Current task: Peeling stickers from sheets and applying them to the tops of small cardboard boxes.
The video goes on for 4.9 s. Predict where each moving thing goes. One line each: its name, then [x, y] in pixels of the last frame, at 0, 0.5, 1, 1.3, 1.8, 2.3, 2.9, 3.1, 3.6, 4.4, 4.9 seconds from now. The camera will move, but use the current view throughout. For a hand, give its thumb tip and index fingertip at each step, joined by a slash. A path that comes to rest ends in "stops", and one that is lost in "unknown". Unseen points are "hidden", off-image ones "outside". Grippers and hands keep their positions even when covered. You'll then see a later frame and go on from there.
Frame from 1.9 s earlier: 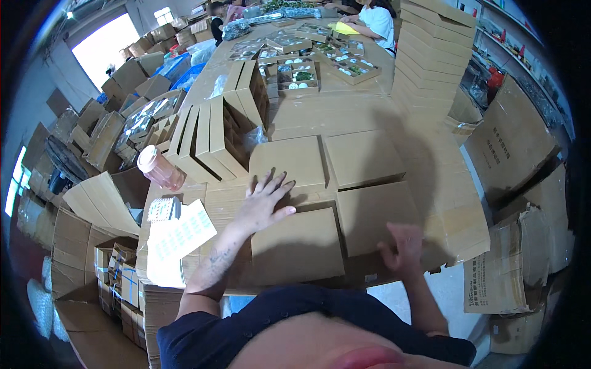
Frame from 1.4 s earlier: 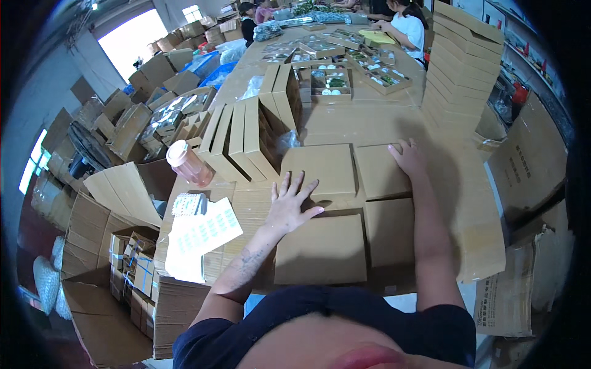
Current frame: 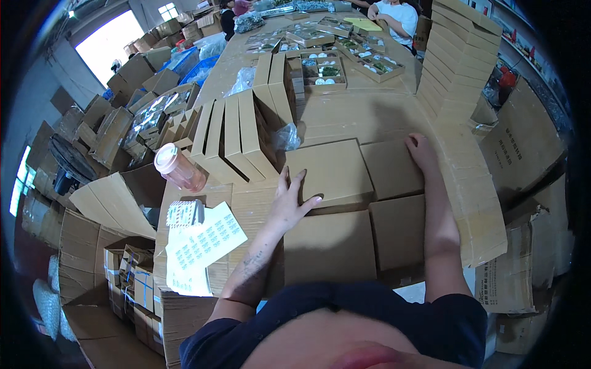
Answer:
flat brown cardboard box: [395, 168] [394, 167] [384, 170] [386, 174] stops
red-striped sticker sheet: hidden hidden hidden hidden hidden hidden hidden hidden [187, 203] [214, 187] [302, 186]
left hand: [318, 198]/[299, 171] [318, 197]/[305, 176] [303, 177]/[291, 173] [301, 177]/[291, 176] [295, 179]/[287, 178] [304, 188]/[290, 185] [180, 252]/[164, 249] [179, 227]/[160, 218] [182, 212]/[163, 204] [196, 191]/[194, 189] [202, 180]/[177, 174]
right hand: [407, 137]/[410, 136] [407, 136]/[410, 138] [399, 138]/[402, 138] [401, 142]/[404, 141] [400, 144]/[403, 144] [398, 143]/[402, 141] [398, 138]/[402, 134] [399, 140]/[403, 133] [398, 141]/[401, 138] [392, 131]/[395, 119] [300, 186]/[299, 183]

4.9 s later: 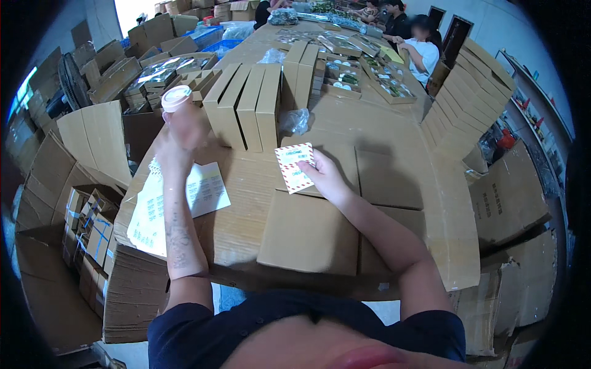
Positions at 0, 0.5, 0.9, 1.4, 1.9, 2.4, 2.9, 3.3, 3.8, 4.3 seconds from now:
red-striped sticker sheet: [296, 167] [288, 174] [288, 177] [305, 160] [295, 159] [290, 172] [279, 185] [277, 190] [280, 187] [280, 201]
red-striped sticker sheet: hidden [167, 157] [165, 152] [263, 171] [287, 172] [282, 167] [275, 181] [275, 186] [278, 185] [278, 199]
Christmas label sticker: hidden hidden hidden hidden hidden hidden hidden hidden [284, 167] [274, 183]
left hand: [198, 134]/[174, 121] [179, 154]/[151, 154] [171, 156]/[149, 144] [258, 142]/[254, 133] [284, 165]/[274, 142] [276, 167]/[276, 157] [272, 168]/[279, 169] [276, 174]/[286, 162] [274, 168]/[285, 161] [274, 177]/[285, 166]
right hand: [295, 166]/[295, 164] [291, 172]/[288, 166] [291, 173]/[287, 167] [311, 154]/[315, 134] [292, 182]/[293, 173] [293, 177]/[298, 152] [285, 193]/[274, 174] [287, 195]/[286, 188] [292, 191]/[292, 188] [290, 194]/[284, 185]

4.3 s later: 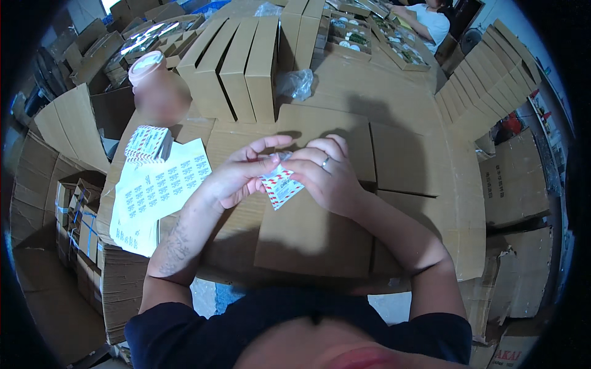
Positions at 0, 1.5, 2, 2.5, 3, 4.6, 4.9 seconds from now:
red-striped sticker sheet: [283, 186] [291, 171] [287, 180] [290, 197] [297, 185] [277, 184] [291, 201]
red-striped sticker sheet: [281, 184] [289, 167] [284, 177] [289, 193] [296, 181] [276, 180] [289, 198]
Christmas label sticker: [276, 164] [321, 151] [281, 114] [275, 133] [304, 99] [268, 133] [271, 137]
left hand: [275, 158]/[289, 142] [274, 146]/[279, 140] [281, 155]/[281, 144] [291, 172]/[294, 159] [297, 181]/[298, 152] [270, 151]/[279, 148] [273, 159]/[282, 155]
right hand: [295, 178]/[289, 167] [317, 160]/[332, 148] [298, 165]/[292, 125] [301, 165]/[290, 139] [311, 150]/[319, 111] [291, 179]/[277, 149] [290, 180]/[281, 149]

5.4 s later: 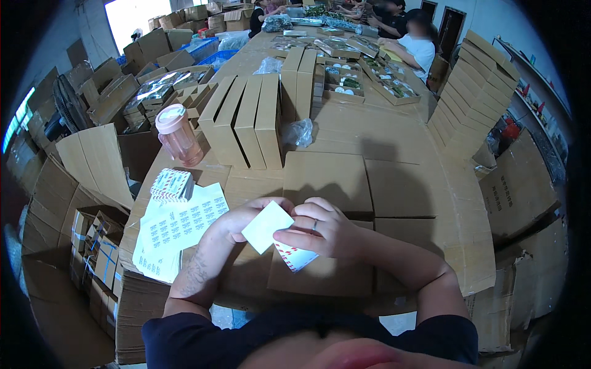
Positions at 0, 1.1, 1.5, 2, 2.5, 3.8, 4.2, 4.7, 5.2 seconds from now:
red-striped sticker sheet: [295, 251] [294, 215] [296, 209] [296, 202] [300, 199] [288, 188] [292, 205] [294, 208] [288, 213]
red-striped sticker sheet: [293, 248] [290, 210] [282, 191] [214, 331] hidden hidden hidden hidden hidden
Christmas label sticker: [268, 227] [299, 153] [302, 137] [311, 130] [311, 133] [295, 156] [267, 210] [268, 206] [262, 213]
Christmas label sticker: hidden hidden [289, 160] [295, 150] [294, 155] hidden [275, 171] hidden hidden
left hand: [278, 212]/[290, 209] [285, 201]/[284, 184] [270, 188]/[270, 180] [227, 315]/[236, 310] [251, 320]/[259, 314] [273, 179]/[265, 150] [270, 184]/[278, 178] [278, 187]/[291, 181] [275, 186]/[293, 180]
right hand: [294, 240]/[274, 230] [299, 199]/[313, 159] [302, 199]/[311, 148] [301, 192]/[315, 144] [302, 188]/[317, 144] [301, 197]/[307, 168] [298, 213]/[278, 216] [295, 220]/[278, 223] [293, 225]/[275, 227]

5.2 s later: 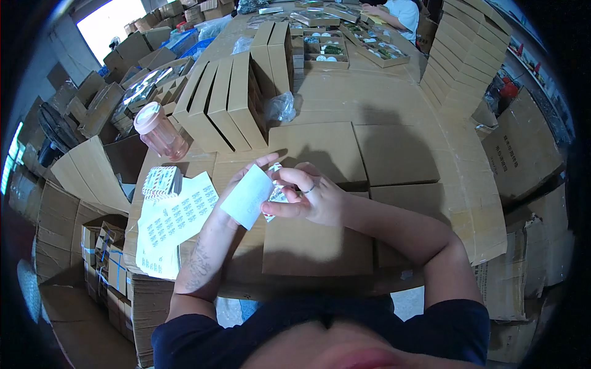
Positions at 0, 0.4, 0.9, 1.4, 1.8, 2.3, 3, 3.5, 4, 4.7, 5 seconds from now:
red-striped sticker sheet: [276, 192] [276, 194] [275, 180] [274, 185] [275, 183] [285, 191] [267, 168] [265, 160] [287, 208] [275, 206] [277, 198]
Christmas label sticker: [248, 196] [251, 191] [247, 206] [246, 205] [244, 205] [252, 195] [272, 196] [311, 103] [305, 87] [253, 157] [258, 139]
Christmas label sticker: hidden hidden [272, 182] [264, 179] [252, 178] [254, 159] [294, 167] [293, 98] [277, 108] [258, 122] [269, 116]
Christmas label sticker: hidden hidden hidden hidden hidden hidden hidden [280, 167] [261, 132] hidden hidden
left hand: [260, 166]/[279, 158] [259, 162]/[286, 159] [263, 165]/[273, 154] [259, 169]/[273, 156] [257, 165]/[271, 155] [261, 168]/[273, 157] [271, 165]/[276, 152] [266, 170]/[269, 160] [285, 190]/[291, 183] [278, 176]/[283, 161] [284, 175]/[284, 165]
right hand: [284, 204]/[260, 209] [281, 205]/[263, 208] [282, 205]/[261, 222] [282, 208]/[259, 216] [281, 208]/[257, 216] [285, 202]/[261, 205] [300, 191]/[271, 211] [298, 161]/[289, 145] [296, 155]/[309, 95] [285, 180]/[259, 175] [286, 171]/[263, 160]

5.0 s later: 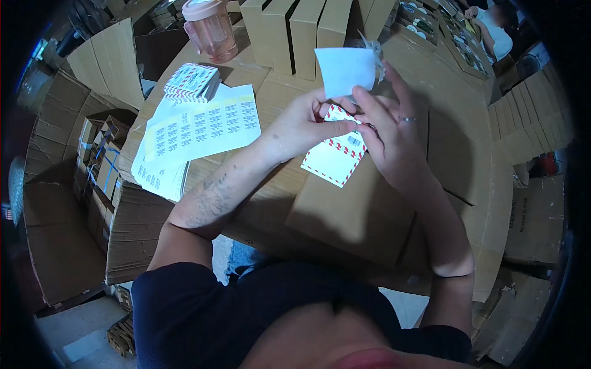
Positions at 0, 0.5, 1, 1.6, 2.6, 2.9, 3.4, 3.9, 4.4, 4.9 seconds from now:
red-striped sticker sheet: [336, 148] [331, 153] [333, 157] [352, 162] [372, 175] [335, 245] [330, 247] [330, 246] [328, 246] [364, 154]
Christmas label sticker: [346, 71] [328, 89] [344, 76] [361, 74] [488, 55] [402, 36] [383, 46] hidden hidden hidden
Christmas label sticker: [373, 54] [354, 61] [388, 59] [414, 59] [407, 61] [405, 61] [387, 61] hidden hidden hidden
Christmas label sticker: hidden hidden hidden hidden [412, 89] [364, 84] [353, 97] [349, 97] [348, 94] [404, 78]
Christmas label sticker: [345, 132] [343, 130] [340, 129] [351, 143] [390, 110] [359, 117] [355, 123] [351, 123] [349, 123] hidden
left hand: [355, 126]/[357, 114] [348, 119]/[351, 98] [348, 127]/[352, 116] [359, 130]/[366, 125] [349, 163]/[362, 161] [340, 210]/[350, 211] [339, 216]/[347, 220] [339, 217]/[347, 221] [337, 216]/[345, 220] [351, 126]/[363, 121]
right hand: [359, 123]/[345, 98] [347, 135]/[325, 118] [352, 130]/[338, 104] [363, 121]/[346, 105] [411, 108]/[474, 78] [387, 111]/[409, 52] [379, 114]/[386, 50] [374, 113]/[374, 54] [367, 114]/[362, 54] [444, 81]/[481, 47]

